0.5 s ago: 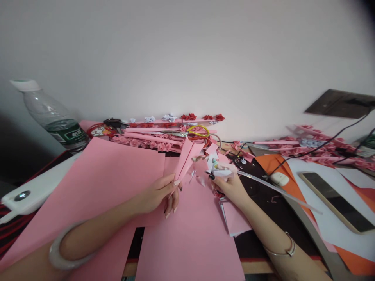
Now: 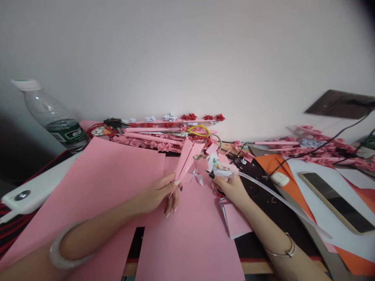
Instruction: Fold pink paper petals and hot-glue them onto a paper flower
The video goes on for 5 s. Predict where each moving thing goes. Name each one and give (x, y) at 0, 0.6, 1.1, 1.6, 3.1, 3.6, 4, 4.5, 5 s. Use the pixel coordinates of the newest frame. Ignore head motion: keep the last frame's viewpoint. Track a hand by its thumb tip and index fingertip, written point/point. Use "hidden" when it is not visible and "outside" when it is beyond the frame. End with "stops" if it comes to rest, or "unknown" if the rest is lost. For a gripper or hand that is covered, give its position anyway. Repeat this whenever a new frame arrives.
folded pink paper: (187, 160) (187, 159) (187, 159) (182, 159) (174, 162) (172, 161) (174, 165) stops
pale pink hot glue gun: (220, 168) (213, 175) (212, 179) (217, 172) (208, 180) stops
left hand: (181, 181)/(179, 191) (180, 180)/(178, 191) (180, 180)/(179, 190) (180, 182)/(178, 193) (182, 184)/(181, 186) (178, 178)/(178, 182) (180, 180)/(178, 186) stops
right hand: (212, 177)/(216, 180) (210, 185)/(213, 188) (208, 188)/(211, 191) (210, 182)/(216, 186) (206, 190)/(210, 192) stops

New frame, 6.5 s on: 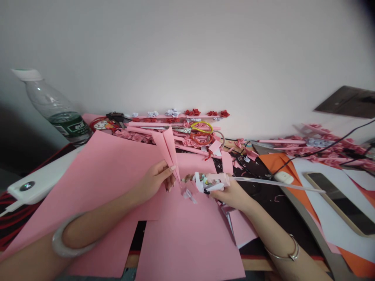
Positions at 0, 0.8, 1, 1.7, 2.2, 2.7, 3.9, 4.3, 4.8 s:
folded pink paper: (168, 154) (173, 156) (172, 156) (175, 158) (178, 161) (181, 166) (181, 167) (183, 170) (185, 176)
pale pink hot glue gun: (210, 181) (213, 179) (212, 181) (211, 180) (213, 177) (215, 173) (218, 172) (217, 172) (221, 164)
left hand: (176, 167)/(174, 176) (179, 171)/(176, 180) (179, 171)/(176, 180) (180, 173)/(176, 182) (182, 178)/(180, 188) (184, 182)/(184, 190) (183, 181)/(181, 189) (185, 186)/(183, 195) (186, 190)/(179, 197)
right hand: (210, 191)/(214, 194) (213, 191)/(213, 192) (212, 195)/(212, 195) (208, 193)/(211, 193) (209, 190)/(209, 189) (209, 184)/(210, 184) (210, 182)/(215, 187) (211, 181)/(216, 185) (214, 174)/(216, 178)

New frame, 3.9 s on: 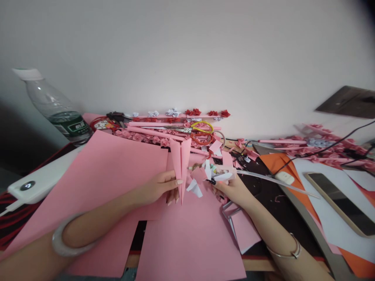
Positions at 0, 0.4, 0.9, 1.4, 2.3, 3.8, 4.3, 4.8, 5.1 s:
folded pink paper: (181, 166) (183, 170) (185, 176) (181, 170) (187, 190) (186, 175) stops
pale pink hot glue gun: (218, 172) (218, 172) (221, 164) (241, 151) (240, 162) stops
left hand: (183, 181)/(182, 189) (185, 185)/(183, 195) (187, 190)/(179, 197) (180, 185)/(171, 189) (170, 194)/(166, 198) (171, 176)/(175, 178) (168, 186)/(179, 176) (173, 190)/(184, 177) (172, 179)/(182, 174)
right hand: (211, 182)/(216, 186) (212, 181)/(216, 185) (214, 174)/(217, 178) (238, 160)/(240, 152) (195, 188)/(191, 185) (202, 181)/(193, 173) (198, 184)/(189, 173) stops

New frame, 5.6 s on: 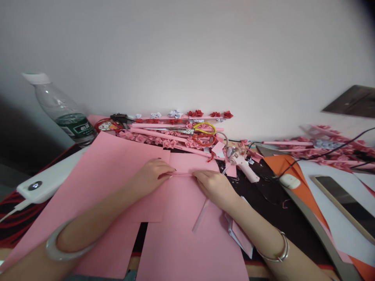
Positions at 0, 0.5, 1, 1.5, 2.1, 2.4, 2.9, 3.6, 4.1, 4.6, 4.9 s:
folded pink paper: (185, 174) (186, 168) (185, 170) (186, 160) (185, 173) (185, 175) (185, 177) (185, 181) stops
left hand: (173, 174)/(176, 173) (172, 173)/(174, 164) (175, 173)/(173, 170) (162, 156)/(164, 162) (174, 174)/(173, 173) (173, 174)/(174, 175) (173, 176)/(175, 179) (176, 179)/(176, 183) (177, 184)/(177, 181) (176, 178)/(175, 181) (176, 178)/(172, 184)
right hand: (198, 179)/(193, 175) (208, 176)/(197, 170) (205, 177)/(195, 173) (210, 172)/(202, 166) (207, 179)/(194, 175) (207, 180)/(193, 177) (206, 180)/(193, 178) (198, 182)/(194, 183) (201, 180)/(198, 185) stops

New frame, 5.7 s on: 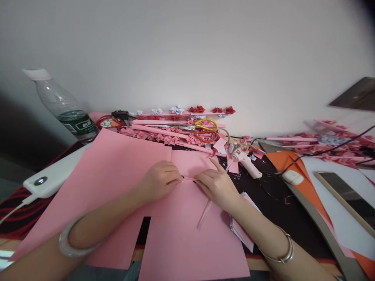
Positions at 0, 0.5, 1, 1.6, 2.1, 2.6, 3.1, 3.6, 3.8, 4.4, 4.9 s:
folded pink paper: (188, 179) (188, 180) (188, 173) (189, 174) (192, 167) (190, 165) (187, 160) (190, 154) (189, 158) (190, 158) (186, 152)
left hand: (182, 178)/(182, 183) (184, 179)/(184, 185) (178, 173)/(178, 179) (178, 173)/(179, 177) (171, 167)/(171, 171) (172, 165)/(175, 169) (166, 153)/(159, 162) (167, 152)/(168, 149) (171, 160)/(171, 148) (170, 165)/(176, 165) (172, 162)/(175, 162)
right hand: (198, 179)/(195, 183) (197, 178)/(192, 183) (202, 172)/(201, 178) (200, 174)/(202, 177) (216, 161)/(215, 166) (212, 167)/(208, 160) (213, 166)/(209, 168) (220, 161)/(215, 161) (215, 165)/(209, 165) (225, 161)/(218, 155) (249, 150)/(244, 140)

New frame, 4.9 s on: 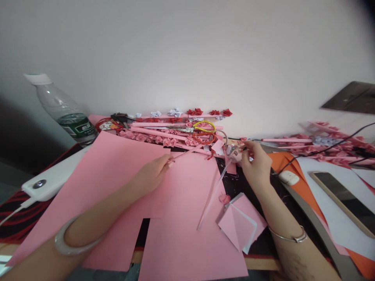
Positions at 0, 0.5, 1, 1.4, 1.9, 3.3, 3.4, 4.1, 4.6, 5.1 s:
folded pink paper: (185, 154) (188, 165) (184, 159) (179, 153) (171, 142) (185, 159) stops
scissors with red and yellow handles: (196, 130) (195, 128) (195, 130) (205, 130) (225, 146) (208, 175) (208, 177) (209, 178) (210, 180) (210, 181)
pink stick with red and white paper flowers: (183, 116) (183, 116) (183, 116) (168, 119) (182, 146) stops
left hand: (171, 163)/(174, 164) (174, 167)/(176, 168) (173, 166)/(172, 170) (169, 161)/(166, 167) (165, 154)/(161, 163) (177, 167)/(169, 177) (178, 169)/(170, 178) stops
right hand: (245, 152)/(241, 142) (213, 135)/(203, 130) (206, 135)/(210, 134) (225, 138)/(220, 140) (241, 154)/(239, 156) (213, 186)/(220, 186) (213, 188)/(220, 187) (213, 188)/(221, 189) (214, 190)/(222, 193) (209, 195)/(221, 193)

